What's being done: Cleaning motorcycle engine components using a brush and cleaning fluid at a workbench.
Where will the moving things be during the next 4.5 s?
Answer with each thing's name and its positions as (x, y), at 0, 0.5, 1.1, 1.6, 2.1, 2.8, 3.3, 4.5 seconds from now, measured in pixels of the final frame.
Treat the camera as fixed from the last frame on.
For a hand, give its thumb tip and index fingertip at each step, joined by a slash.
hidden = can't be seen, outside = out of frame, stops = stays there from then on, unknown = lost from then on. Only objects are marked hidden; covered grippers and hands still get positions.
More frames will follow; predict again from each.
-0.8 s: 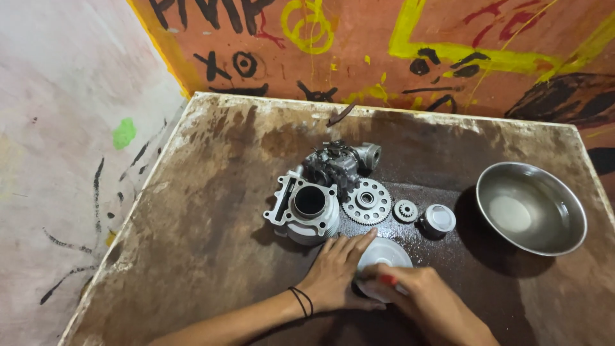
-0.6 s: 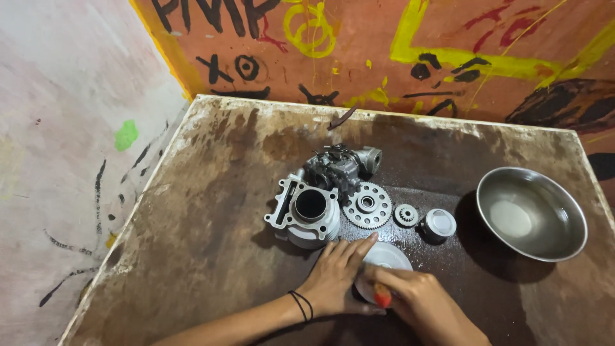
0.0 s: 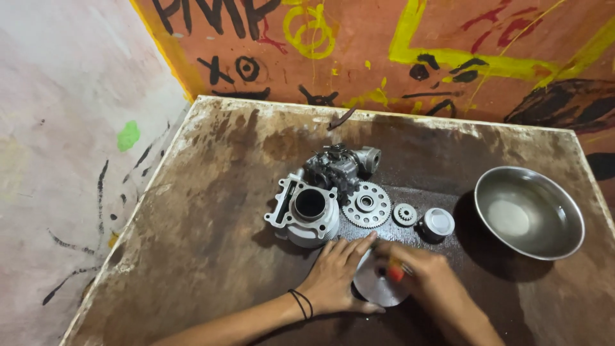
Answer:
paintbrush with red-tipped wooden handle: (390, 263) (392, 265) (382, 283) (377, 284) (371, 291) (401, 291) (434, 299) (442, 300)
right hand: (394, 269)/(382, 242) (385, 281)/(372, 263) (380, 297)/(362, 277) (386, 283)/(370, 261) (379, 308)/(359, 291) (415, 319)/(381, 284) (434, 316)/(415, 310) (434, 293)/(421, 277)

